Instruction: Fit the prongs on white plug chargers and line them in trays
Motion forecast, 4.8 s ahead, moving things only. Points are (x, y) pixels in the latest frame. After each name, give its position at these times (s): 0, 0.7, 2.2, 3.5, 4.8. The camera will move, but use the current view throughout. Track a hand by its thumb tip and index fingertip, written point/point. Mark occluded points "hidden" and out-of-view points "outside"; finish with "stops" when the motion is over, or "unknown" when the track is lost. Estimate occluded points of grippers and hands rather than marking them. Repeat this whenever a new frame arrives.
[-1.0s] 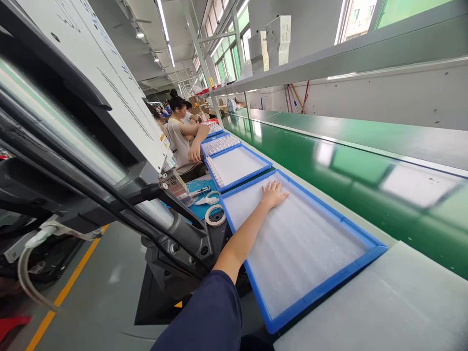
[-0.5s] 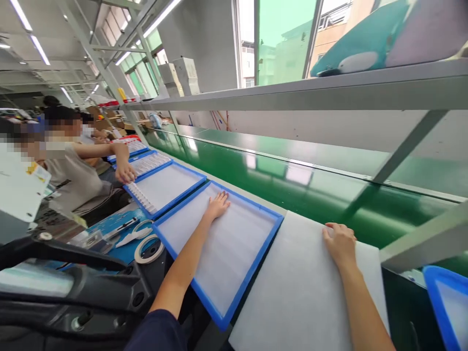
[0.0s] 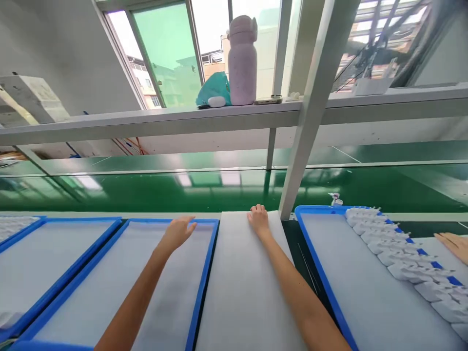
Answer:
white plug charger: (336, 200) (336, 200) hidden hidden outside
left hand: (206, 225)/(206, 219) (243, 252)/(247, 239) (245, 255)/(248, 241) (247, 261)/(246, 245) outside

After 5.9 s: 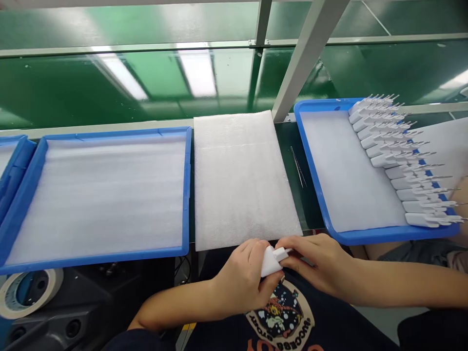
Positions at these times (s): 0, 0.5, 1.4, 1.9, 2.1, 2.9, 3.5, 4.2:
white plug charger: (272, 260) (269, 233) (299, 253) (305, 252) (310, 257) (306, 202) (271, 213) (233, 206)
left hand: (279, 271)/(278, 254) (276, 245)/(276, 225) (289, 264)/(295, 245) (299, 273)/(298, 246) (309, 273)/(302, 250) (297, 228)/(299, 201) (266, 231)/(265, 215) (237, 226)/(231, 200)
right hand: (282, 259)/(276, 256) (277, 234)/(273, 231) (339, 257)/(302, 249) (349, 251)/(308, 247) (362, 261)/(312, 249) (335, 183)/(307, 199) (298, 200)/(274, 214) (240, 214)/(241, 199)

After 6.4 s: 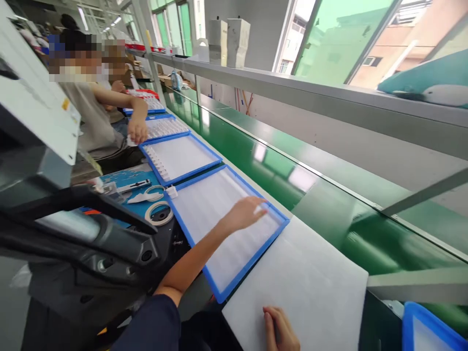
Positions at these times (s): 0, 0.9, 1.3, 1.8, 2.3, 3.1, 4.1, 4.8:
left hand: (263, 210)/(264, 201) (277, 204)/(274, 193) (273, 205)/(269, 191) (255, 199)/(259, 202) (258, 205)/(263, 208) (272, 216)/(278, 221) (281, 224)/(285, 225) (320, 305)/(327, 293)
right hand: (268, 314)/(263, 311) (266, 293)/(262, 290) (273, 296)/(266, 293) (271, 300)/(263, 299) stops

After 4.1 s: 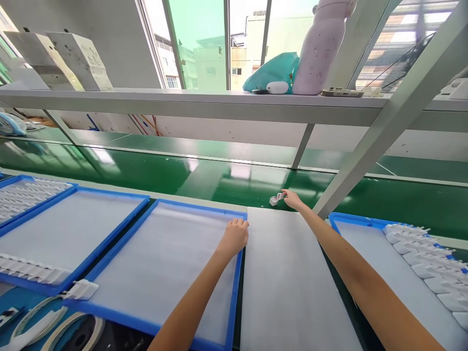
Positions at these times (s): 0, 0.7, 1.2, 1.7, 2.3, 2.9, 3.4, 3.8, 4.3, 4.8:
white plug charger: hidden (306, 260) (325, 285) (320, 282) (321, 288) (325, 291) (323, 291) (323, 292) (328, 289) (317, 285)
left hand: (245, 230)/(249, 228) (304, 278)/(303, 261) (313, 299)/(316, 281) (313, 298)/(317, 282) (319, 307)/(315, 293) (323, 307)/(317, 297) (319, 306)/(312, 300) (323, 314)/(316, 299) (320, 312)/(325, 294) (319, 308)/(301, 291)

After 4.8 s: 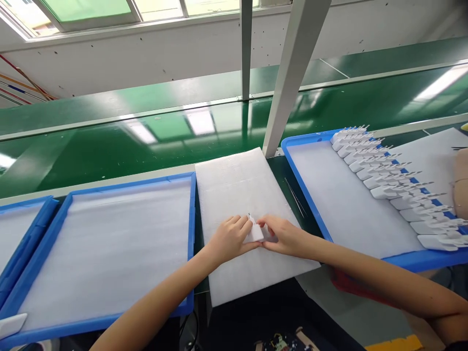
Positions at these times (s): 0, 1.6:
white plug charger: (254, 231) (262, 243)
left hand: (263, 244)/(249, 234) (273, 264)/(252, 248)
right hand: (261, 245)/(258, 231) (262, 257)/(268, 250)

